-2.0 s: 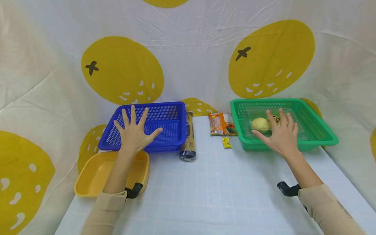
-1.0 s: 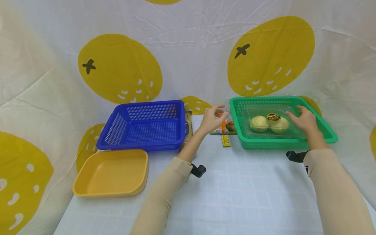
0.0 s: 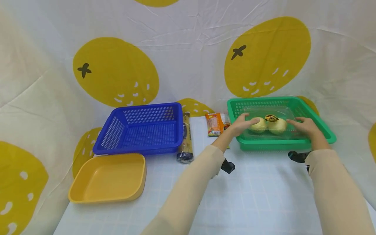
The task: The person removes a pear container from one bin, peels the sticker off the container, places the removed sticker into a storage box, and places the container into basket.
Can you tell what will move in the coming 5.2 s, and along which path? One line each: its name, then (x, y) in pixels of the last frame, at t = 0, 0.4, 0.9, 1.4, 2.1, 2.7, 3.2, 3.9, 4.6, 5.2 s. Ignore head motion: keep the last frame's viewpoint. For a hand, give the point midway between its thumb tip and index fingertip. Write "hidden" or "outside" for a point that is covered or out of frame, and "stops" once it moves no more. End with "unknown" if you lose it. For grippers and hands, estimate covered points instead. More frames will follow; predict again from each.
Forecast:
clear plastic container of two pears: (269, 123) (269, 124) (274, 119) (271, 115) (255, 122) (235, 134) (221, 146) (208, 168) (207, 178) (206, 176)
black and gold fruit sticker: (271, 118) (271, 118) (277, 113) (274, 108) (257, 114) (235, 128) (222, 140) (208, 163) (208, 172) (207, 171)
left hand: (256, 117) (254, 121) (254, 121) (249, 115) (227, 125) (203, 142) (187, 157) (173, 183) (175, 193) (174, 186)
right hand: (294, 119) (296, 119) (302, 116) (302, 112) (290, 122) (267, 133) (253, 147) (237, 173) (236, 181) (234, 178)

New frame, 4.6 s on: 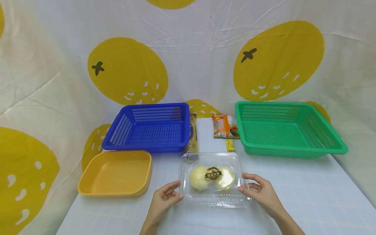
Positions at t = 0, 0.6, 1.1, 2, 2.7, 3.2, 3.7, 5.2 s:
left hand: (180, 192) (179, 185) (191, 166) (210, 166) (210, 165) (209, 166) (207, 168) (209, 170)

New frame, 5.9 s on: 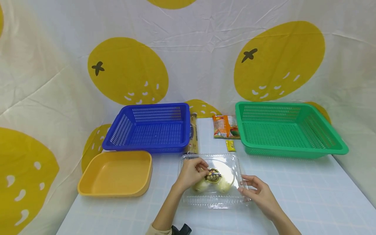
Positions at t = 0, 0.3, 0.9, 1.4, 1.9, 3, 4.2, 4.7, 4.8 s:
left hand: (207, 172) (208, 173) (208, 185) (208, 185) (206, 180) stops

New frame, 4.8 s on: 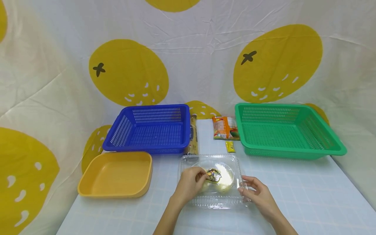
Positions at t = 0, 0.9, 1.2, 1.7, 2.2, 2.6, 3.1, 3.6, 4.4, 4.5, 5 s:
left hand: (207, 179) (203, 180) (203, 181) (204, 181) (204, 179) (192, 170) (182, 171) (183, 173) stops
right hand: (241, 185) (240, 185) (240, 185) (241, 185) (241, 184) (240, 181) (222, 181) (217, 184) (215, 182) stops

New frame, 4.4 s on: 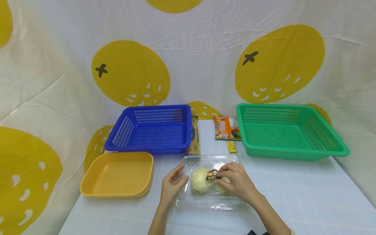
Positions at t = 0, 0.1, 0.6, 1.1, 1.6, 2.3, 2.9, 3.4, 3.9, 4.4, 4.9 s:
left hand: (185, 173) (185, 173) (185, 173) (185, 173) (185, 173) (185, 173) (191, 171) (204, 176) (206, 174) stops
right hand: (216, 182) (216, 183) (215, 183) (216, 180) (218, 178) (226, 174) (240, 170) stops

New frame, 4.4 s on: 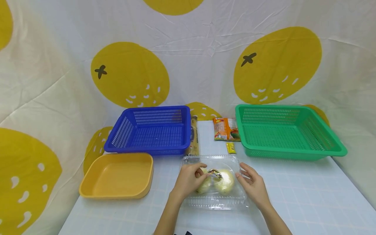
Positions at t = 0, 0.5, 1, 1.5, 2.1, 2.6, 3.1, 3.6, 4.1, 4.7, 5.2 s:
left hand: (208, 173) (208, 175) (206, 177) (205, 178) (204, 177) (205, 177) (206, 175) (208, 181) (207, 181) (209, 179) (206, 176)

